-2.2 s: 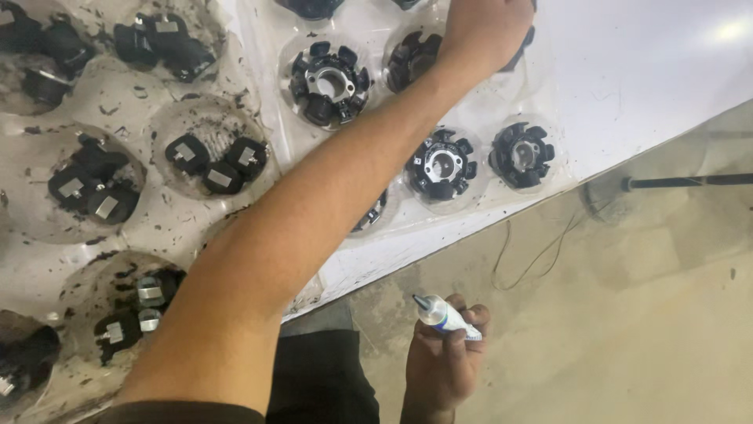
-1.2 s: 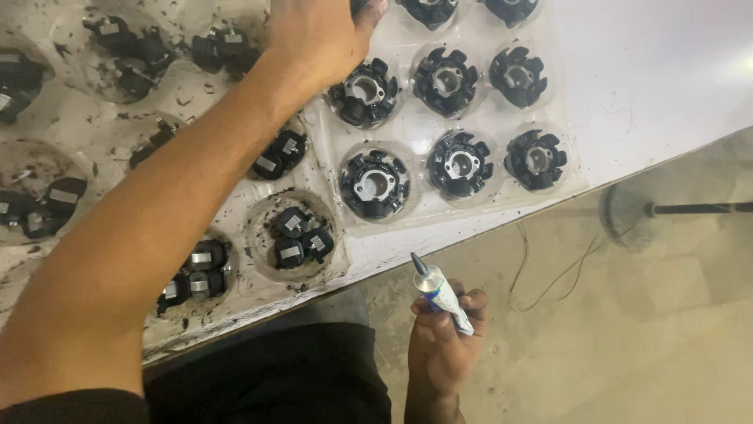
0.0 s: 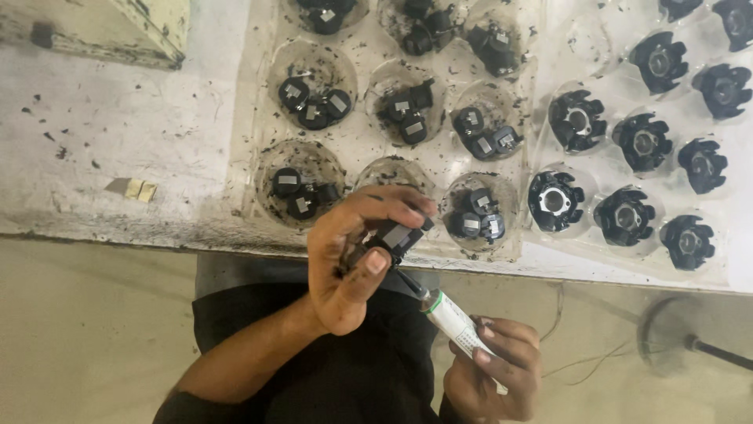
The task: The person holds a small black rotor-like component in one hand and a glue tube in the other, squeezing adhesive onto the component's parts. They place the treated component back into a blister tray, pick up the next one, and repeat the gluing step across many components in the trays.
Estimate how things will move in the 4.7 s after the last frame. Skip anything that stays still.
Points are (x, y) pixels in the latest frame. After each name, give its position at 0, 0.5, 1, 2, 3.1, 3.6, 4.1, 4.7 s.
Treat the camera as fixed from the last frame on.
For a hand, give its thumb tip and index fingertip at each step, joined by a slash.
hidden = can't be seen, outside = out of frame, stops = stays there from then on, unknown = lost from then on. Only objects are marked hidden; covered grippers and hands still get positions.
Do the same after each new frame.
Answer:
white glue tube: (456, 326) (445, 318) (446, 316) (459, 309) (526, 255) (517, 261) (512, 259) (481, 293)
black rotor-like component with metal hub: (382, 241) (366, 250) (367, 240) (378, 233) hidden (602, 49) stops
left hand: (383, 254)/(407, 225) (383, 257)/(399, 228) (374, 244)/(396, 220) (333, 207)/(380, 187) unknown
right hand: (457, 326)/(483, 349) (453, 316)/(467, 346) (453, 317)/(468, 344) (459, 311)/(484, 338) (523, 266)/(542, 278) (514, 268)/(530, 280) (512, 270)/(528, 278) (485, 300)/(511, 315)

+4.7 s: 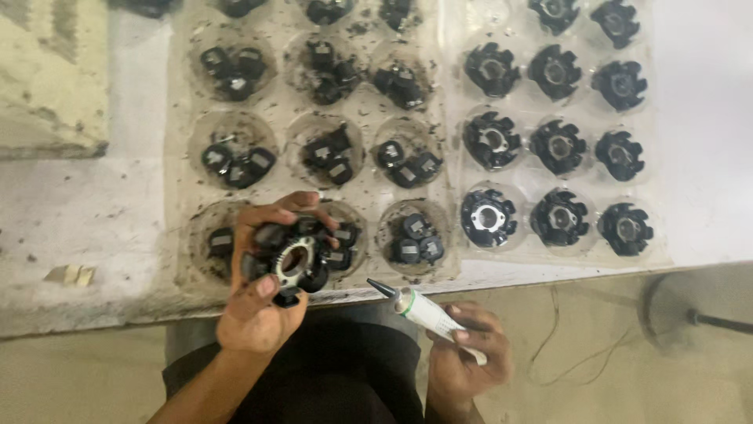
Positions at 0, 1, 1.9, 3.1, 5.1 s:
white glue tube: (432, 317) (361, 348) (361, 348) (375, 330) (460, 299)
black rotor-like component with metal hub: (289, 259) (232, 315) (236, 297) (251, 285) hidden
left hand: (272, 275)/(295, 217) (224, 327)/(249, 290) (221, 303)/(249, 271) (215, 269)/(255, 240) unknown
right hand: (438, 323)/(463, 333) (382, 349)/(384, 374) (380, 346)/(378, 375) (375, 331)/(393, 355) (454, 306)/(475, 318)

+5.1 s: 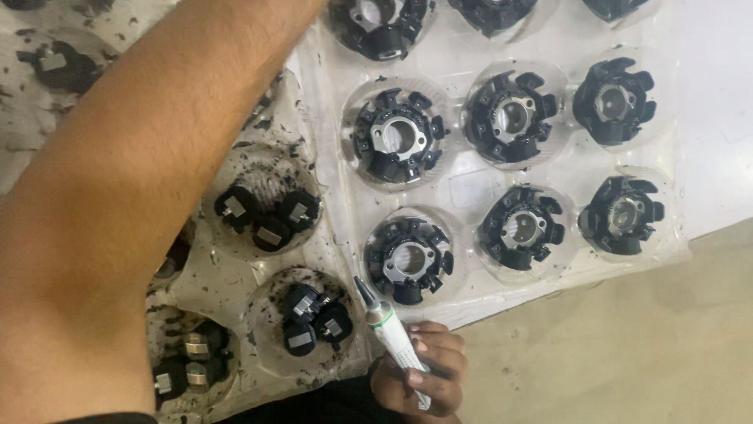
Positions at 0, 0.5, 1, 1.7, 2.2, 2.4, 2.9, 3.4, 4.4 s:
white glue tube: (398, 343) (394, 322) (436, 327) outside outside outside outside outside outside
black rotor-like component with metal hub: (494, 9) (535, 7) outside outside outside outside outside outside outside
right hand: (394, 350)/(415, 373) (391, 331)/(413, 352) (435, 345)/(462, 342) outside outside outside outside outside outside

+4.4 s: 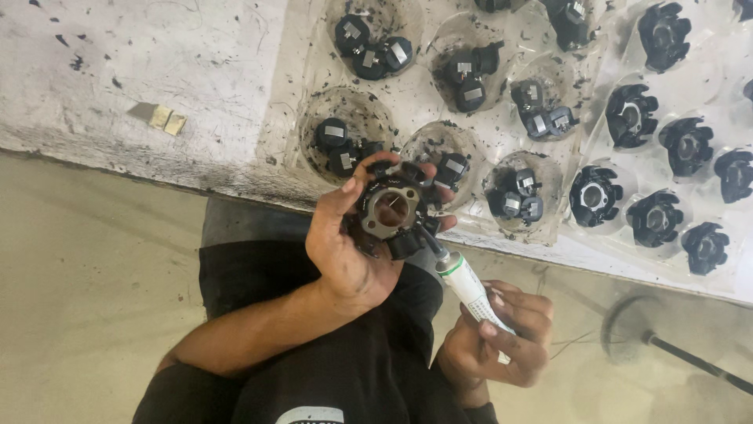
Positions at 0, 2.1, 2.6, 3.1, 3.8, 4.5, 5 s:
white glue tube: (469, 291) (558, 264) (544, 266) (558, 256) (505, 257) (428, 300) (435, 285)
black rotor-like component with metal hub: (392, 210) hidden hidden (717, 75) stops
black rotor-like component with metal hub: hidden hidden hidden outside (442, 201) (362, 213) (348, 212)
right hand: (475, 290)/(492, 323) (555, 272)/(572, 287) (537, 272)/(564, 290) (550, 262)/(570, 276) (515, 276)/(523, 268) (435, 308)/(464, 330) (454, 290)/(459, 315)

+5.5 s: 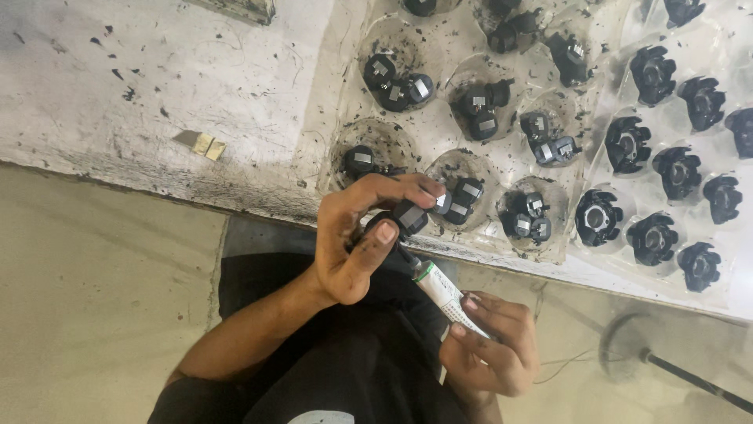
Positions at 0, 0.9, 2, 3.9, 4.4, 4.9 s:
white glue tube: (446, 297) (449, 295) (461, 294) (561, 282) (559, 280) (571, 265)
black rotor-like component with metal hub: (391, 226) (384, 212) (391, 214) hidden hidden hidden
left hand: (391, 227)/(418, 202) (359, 195)/(395, 175) (355, 185)/(398, 176) unknown
right hand: (461, 304)/(472, 330) (463, 299)/(474, 326) (473, 300)/(478, 323) (554, 285)/(568, 302) (554, 284)/(566, 300) (560, 268)/(574, 287)

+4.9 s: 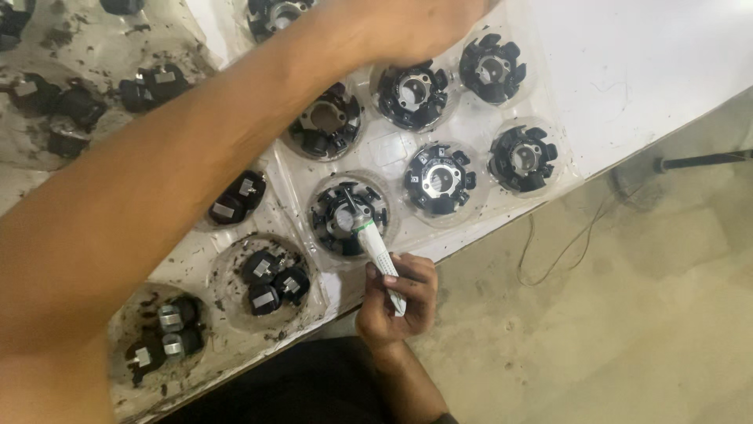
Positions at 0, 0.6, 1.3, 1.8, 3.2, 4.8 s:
white glue tube: (379, 256) (369, 274) (257, 415) outside outside (235, 419)
black rotor-like component with metal hub: hidden (32, 395) outside outside outside (115, 391)
left hand: outside/(457, 13) outside outside outside outside/(29, 411) (7, 413)/(58, 365)
right hand: (373, 265)/(391, 280) (372, 294)/(395, 291) (264, 414)/outside outside outside (244, 419)/outside

